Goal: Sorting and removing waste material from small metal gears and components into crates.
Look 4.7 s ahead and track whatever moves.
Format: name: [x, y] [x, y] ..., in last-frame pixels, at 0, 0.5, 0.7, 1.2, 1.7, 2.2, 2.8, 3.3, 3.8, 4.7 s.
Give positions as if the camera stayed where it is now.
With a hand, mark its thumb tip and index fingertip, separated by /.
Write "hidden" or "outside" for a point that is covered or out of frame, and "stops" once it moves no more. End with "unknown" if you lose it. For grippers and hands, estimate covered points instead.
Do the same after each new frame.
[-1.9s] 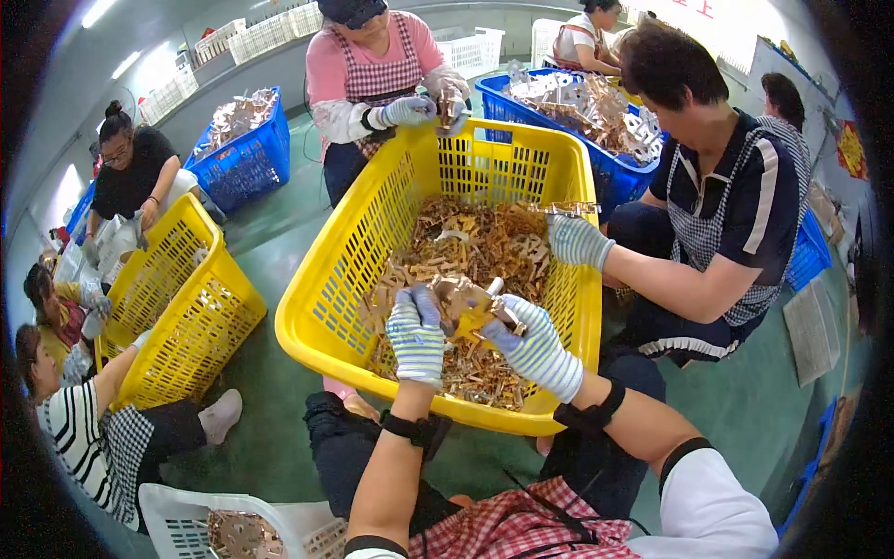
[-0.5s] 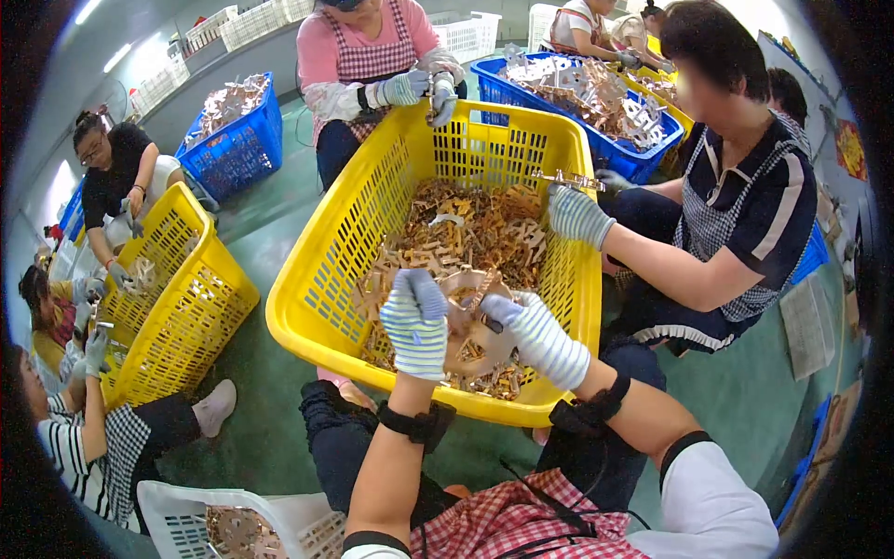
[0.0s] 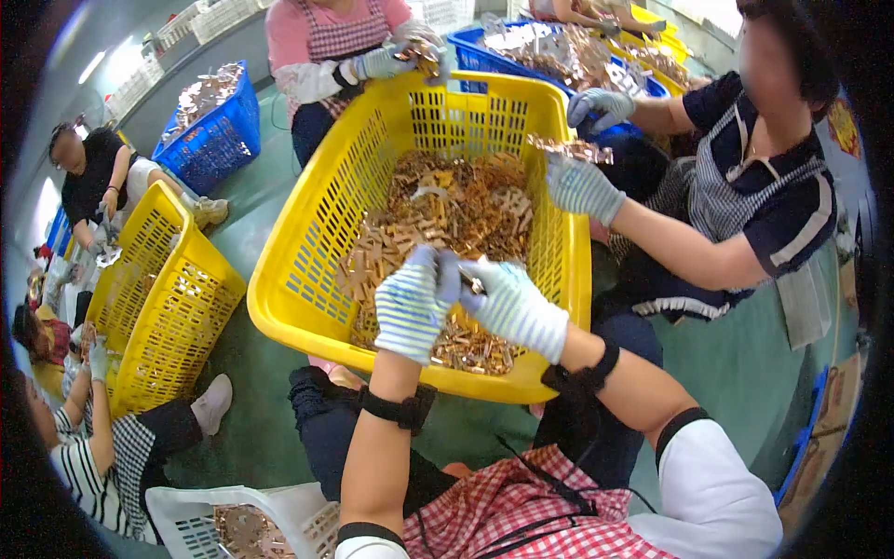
round copper-colored wheel with cutouts: [458, 277] [463, 255] [465, 273] [466, 277] [497, 249] [291, 266] [275, 276] [166, 465] [248, 536] [248, 536]
round copper-colored wheel with cutouts: hidden hidden hidden hidden hidden [390, 291] [425, 288] [449, 313] [455, 336] [447, 275]
left hand: [446, 258]/[432, 268] [448, 244]/[435, 257] [466, 262]/[448, 266] [458, 274]/[442, 275] [404, 288]/[389, 272] [258, 278]/[267, 269] [242, 297]/[252, 280] [171, 483]/[165, 448] [247, 483]/[246, 450] [405, 271]/[401, 262]
right hand: [454, 294]/[450, 283] [458, 274]/[458, 260] [464, 288]/[464, 278] [463, 289]/[459, 282] [511, 242]/[508, 236] [374, 206]/[368, 226] [444, 282]/[439, 275] [480, 274]/[476, 285] [481, 295]/[475, 312] [470, 294]/[459, 272]

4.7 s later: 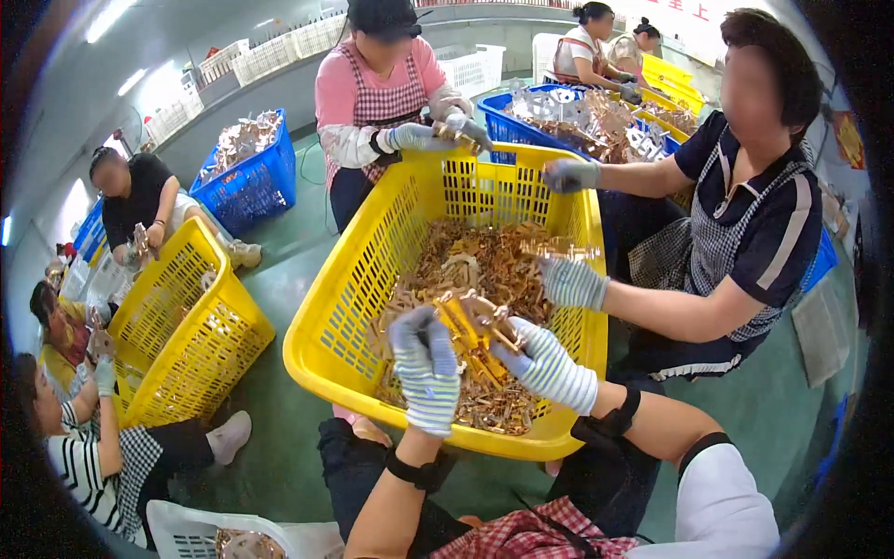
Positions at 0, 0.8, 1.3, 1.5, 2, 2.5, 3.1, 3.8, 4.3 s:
round copper-colored wheel with cutouts: [472, 333] [463, 347] [467, 334] [467, 327] [476, 327] [514, 300] [486, 305] [468, 332] [471, 351]
left hand: [435, 327]/[431, 319] [422, 316]/[423, 324] [419, 309]/[426, 320] [406, 315]/[419, 328] [432, 312]/[436, 323] [428, 334]/[408, 327] [451, 340]/[459, 342] [416, 326]/[426, 339] [427, 316]/[421, 326]
right hand: [493, 350]/[483, 331] [484, 379]/[470, 339] [490, 366]/[481, 330] [487, 367]/[474, 330] [499, 363]/[491, 333] [533, 294]/[528, 303] [491, 350]/[481, 324] [487, 352]/[476, 349] [476, 373]/[477, 365]

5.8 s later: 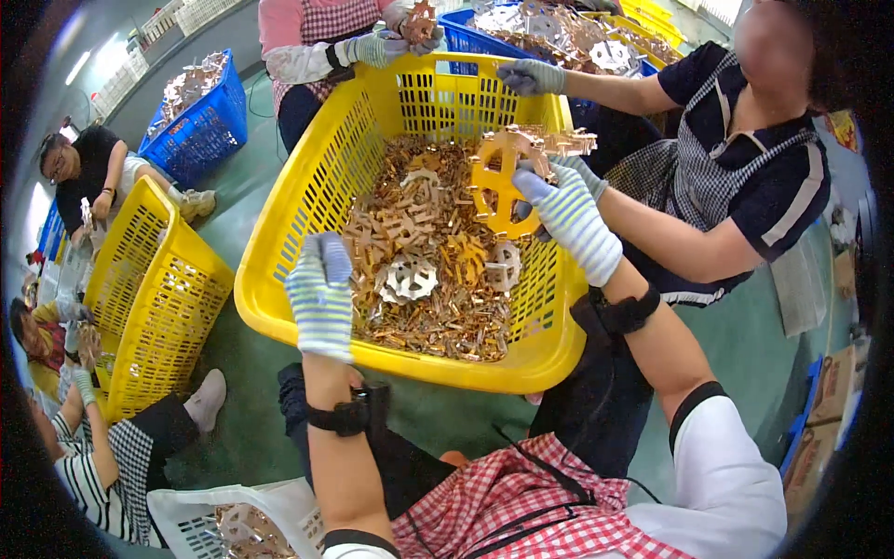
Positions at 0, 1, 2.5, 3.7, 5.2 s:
round copper-colored wheel with cutouts: [511, 183] [266, 300] [242, 527] stops
round copper-colored wheel with cutouts: [408, 278] [404, 293] [447, 262] [451, 265] [492, 220]
left hand: [344, 242]/[340, 248] [218, 323]/[230, 315] [393, 285]/[392, 266] [411, 231]/[406, 246] [383, 219]/[396, 226]
right hand: [517, 176]/[511, 182] [409, 277]/[409, 273] [489, 248]/[458, 245] [459, 293]/[442, 248] [497, 247]/[491, 237]

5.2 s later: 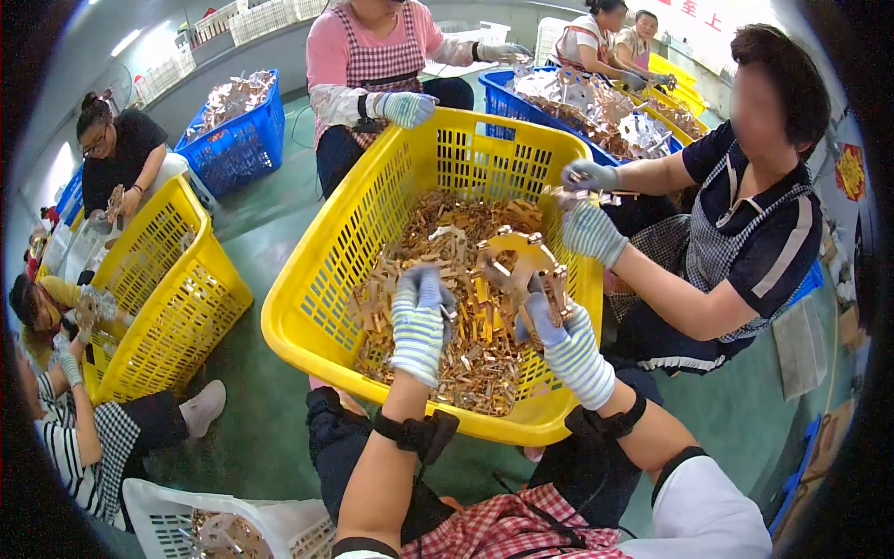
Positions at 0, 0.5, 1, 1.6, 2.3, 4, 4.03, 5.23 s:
round copper-colored wheel with cutouts: [520, 282] [485, 300] [496, 314] [512, 263] [473, 306] [492, 321] [489, 323] [289, 321]
left hand: [425, 271]/[435, 279] [435, 274]/[444, 288] [446, 292]/[433, 281] [490, 307]/[482, 307] [416, 287]/[431, 299] [471, 298]/[462, 302] [466, 297]/[458, 306] [251, 340]/[269, 325]
right hand: [526, 308]/[521, 299] [500, 337]/[495, 285] [525, 303]/[512, 314] [535, 285]/[525, 271] [491, 331]/[485, 297] [493, 349]/[487, 312] [492, 349]/[484, 310] [398, 317]/[406, 312]

